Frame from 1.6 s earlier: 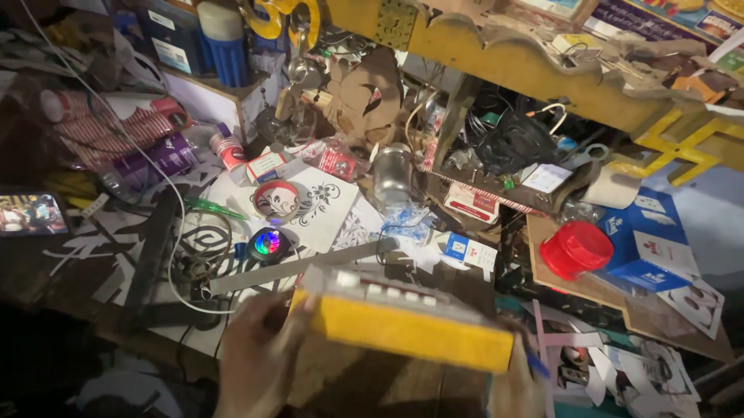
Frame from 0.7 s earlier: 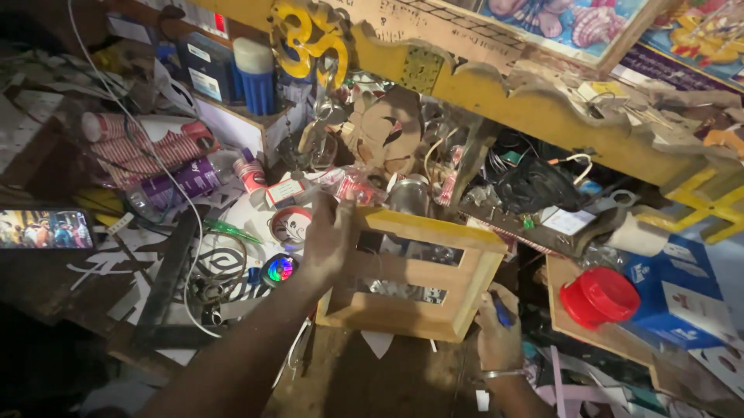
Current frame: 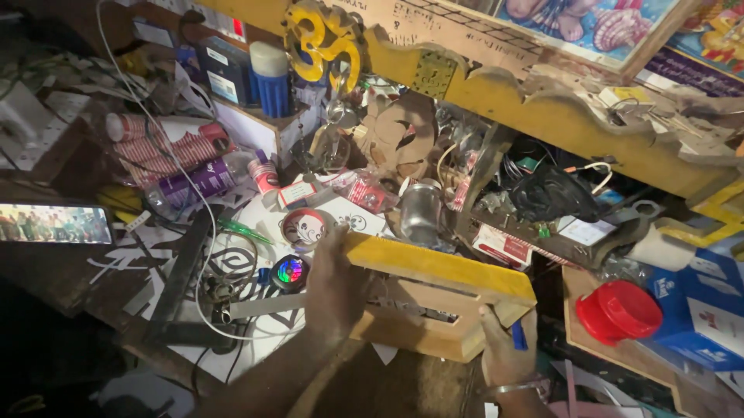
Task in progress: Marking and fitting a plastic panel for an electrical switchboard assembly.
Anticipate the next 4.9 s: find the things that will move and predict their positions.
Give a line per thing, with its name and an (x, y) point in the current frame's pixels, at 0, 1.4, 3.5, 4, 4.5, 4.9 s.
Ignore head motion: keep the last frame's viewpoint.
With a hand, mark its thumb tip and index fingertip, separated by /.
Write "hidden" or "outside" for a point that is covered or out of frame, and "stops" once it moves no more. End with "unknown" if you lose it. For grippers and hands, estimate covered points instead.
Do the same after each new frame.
yellow-edged white switchboard box with two long slots: (432, 297) (455, 374) (396, 333) (438, 316) (514, 253) (557, 237)
yellow-edged white switchboard box with one slot and a small cutout: hidden hidden outside outside (225, 386) (355, 371)
blue-capped pen: (517, 332) hidden (493, 356) (526, 374) (578, 356) (611, 375)
left hand: (374, 266)/(344, 226) (283, 341)/(316, 355) unknown

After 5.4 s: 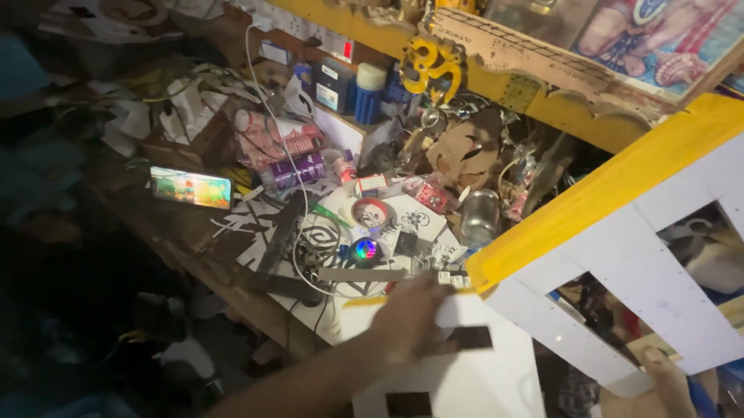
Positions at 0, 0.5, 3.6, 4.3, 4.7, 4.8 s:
yellow-edged white switchboard box with two long slots: (634, 261) (555, 293) (440, 322) hidden hidden hidden
yellow-edged white switchboard box with one slot and a small cutout: (448, 360) (465, 378) hidden (460, 349) (452, 351) (441, 348)
blue-capped pen: (647, 397) (624, 398) hidden hidden outside outside
left hand: (450, 340)/(450, 297) (456, 337)/(462, 308) (425, 288)/(427, 234) (472, 360)/(486, 333) (402, 275)/(407, 234) (407, 268)/(403, 232)
right hand: (613, 389)/(622, 361) (579, 365)/(589, 335) unknown

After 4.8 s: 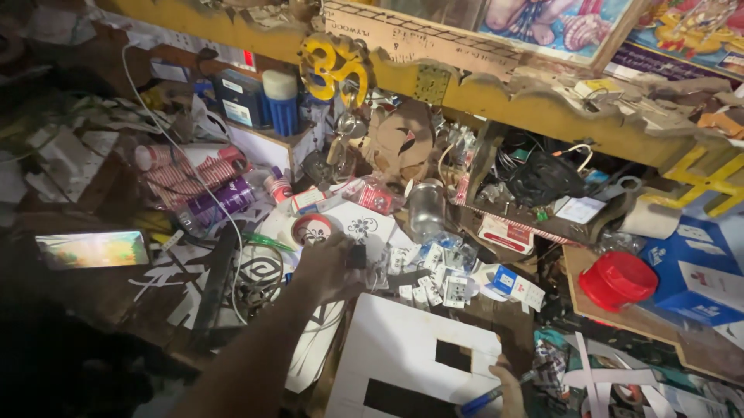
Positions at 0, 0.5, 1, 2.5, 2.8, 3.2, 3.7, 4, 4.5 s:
blue-capped pen: (495, 394) (490, 386) (471, 374) (483, 351) (474, 343) (465, 360) (467, 362) (469, 364) (467, 358)
fan regulator with white knob and black back: (356, 255) (355, 222) (443, 346) (463, 363) (453, 358) (449, 355) (454, 354) (456, 353) (444, 360)
left hand: (365, 277)/(354, 240) (358, 243)/(353, 224) (441, 364)/(450, 344) (370, 374)/(368, 353) (357, 329)/(355, 313) (370, 280)/(375, 265) (407, 288)/(413, 284) (410, 292)/(419, 281) (426, 357)/(448, 321)
right hand: (493, 366)/(487, 348) (452, 400)/(486, 362) (446, 386)/(462, 341) (462, 387)/(470, 333) (460, 381)/(457, 328) (463, 379)/(449, 338) (466, 373)/(458, 338) (462, 381)/(458, 335) (446, 389)/(447, 341)

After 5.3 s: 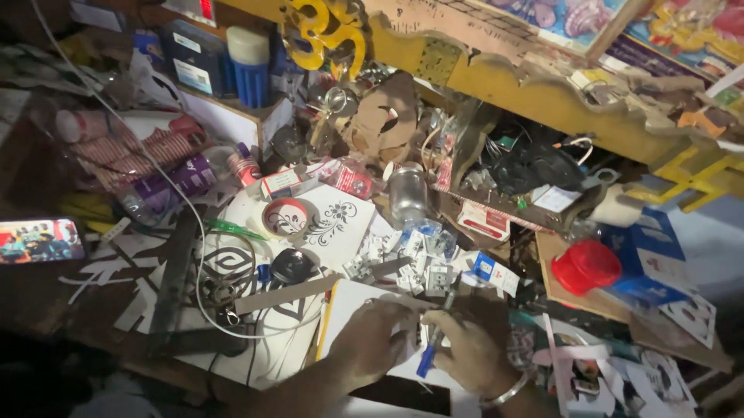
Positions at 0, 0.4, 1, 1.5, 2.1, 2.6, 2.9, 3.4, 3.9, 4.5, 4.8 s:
blue-capped pen: (435, 337) (440, 329) (442, 328) (461, 331) (457, 329) (455, 330) (456, 329) (454, 328) (494, 304) (466, 298) (461, 297)
fan regulator with white knob and black back: (428, 334) (433, 331) (435, 331) (440, 336) (444, 340) stops
left hand: (405, 338)/(411, 318) (415, 346)/(416, 332) (420, 347)/(422, 325) (421, 351)/(429, 318) (422, 350)/(442, 324) (411, 353)/(443, 337) (414, 354)/(438, 339) (414, 357)/(441, 338) (420, 355)/(451, 337) stops
right hand: (432, 355)/(426, 315) (426, 347)/(428, 310) (438, 344)/(432, 317) (442, 359)/(450, 323) (433, 352)/(448, 323) (431, 353)/(446, 323) (432, 354)/(446, 321) (432, 353)/(446, 322) (473, 300)/(464, 295) (450, 303)/(449, 301) (445, 303)/(445, 300)

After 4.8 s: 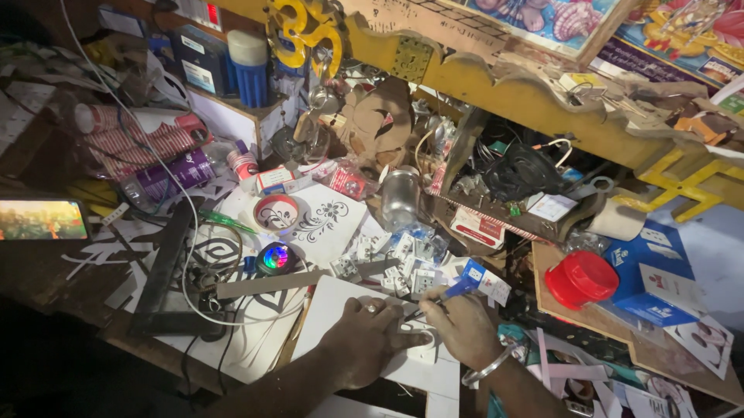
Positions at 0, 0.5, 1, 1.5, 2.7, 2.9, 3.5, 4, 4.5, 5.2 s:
blue-capped pen: (442, 300) (435, 304) (466, 308) (456, 311) (442, 337) (436, 345) (463, 344) (453, 341) (487, 364) (458, 348)
fan regulator with white knob and black back: (421, 344) (421, 344) (421, 344) (421, 344) (421, 344) (421, 344) (421, 344) (421, 344) (421, 344) (435, 333)
left hand: (395, 355)/(429, 339) (394, 357)/(427, 339) (391, 357)/(429, 337) (391, 354)/(427, 339) (396, 360)/(408, 344) (392, 358)/(406, 344) (400, 352)/(427, 336) (401, 352)/(424, 336) (401, 355)/(428, 338) (407, 364)/(412, 311)
right hand: (424, 305)/(426, 302) (421, 309)/(423, 305) (449, 311)/(449, 309) (441, 317)/(443, 312) (419, 345)/(421, 341) (415, 348)/(416, 342) (445, 347)/(448, 342) (435, 348)/(437, 344) (460, 342)/(455, 331) (434, 342)/(450, 328)

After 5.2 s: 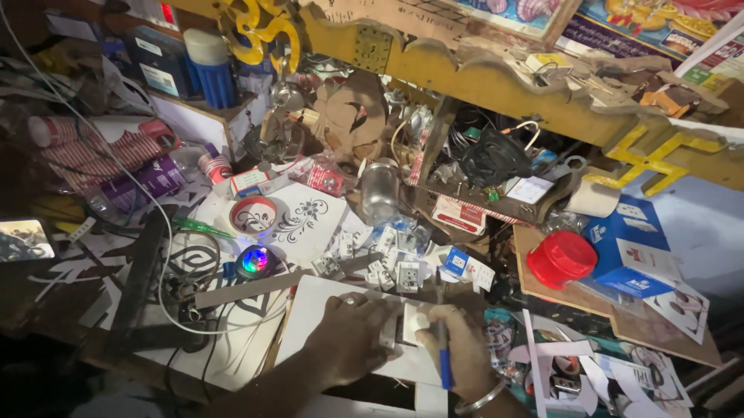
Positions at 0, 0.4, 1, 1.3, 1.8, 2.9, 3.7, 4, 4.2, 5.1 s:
blue-capped pen: (443, 337) (509, 336) (517, 330) (448, 279) (465, 319) (449, 295) (425, 391) (432, 395) (427, 397) (465, 392)
fan regulator with white knob and black back: (417, 324) (460, 308) (470, 309) (415, 269) (381, 269) stops
small white rocker switch: (389, 330) (390, 331) (389, 332) (379, 383) (399, 396) (375, 390) (378, 397) (379, 399) (378, 394) (384, 390)
white five-pin socket: hidden hidden hidden (405, 280) (405, 280) (434, 268) (407, 409) (410, 400) (407, 401) (405, 394)
left hand: (392, 357)/(395, 304) (390, 352)/(398, 304) (382, 362)/(394, 316) (378, 412)/(387, 367) (394, 416)/(403, 382) (373, 410)/(379, 352) (405, 381)/(397, 382) (387, 386)/(382, 363) outside/(379, 385) (367, 279)/(365, 278)
right hand: (419, 333)/(434, 318) (480, 316)/(496, 306) (489, 314)/(501, 309) (428, 270)/(444, 265) (442, 309)/(452, 303) (439, 278)/(438, 275) outside/(411, 386) outside/(415, 385) outside/(414, 387) (442, 396)/(452, 363)

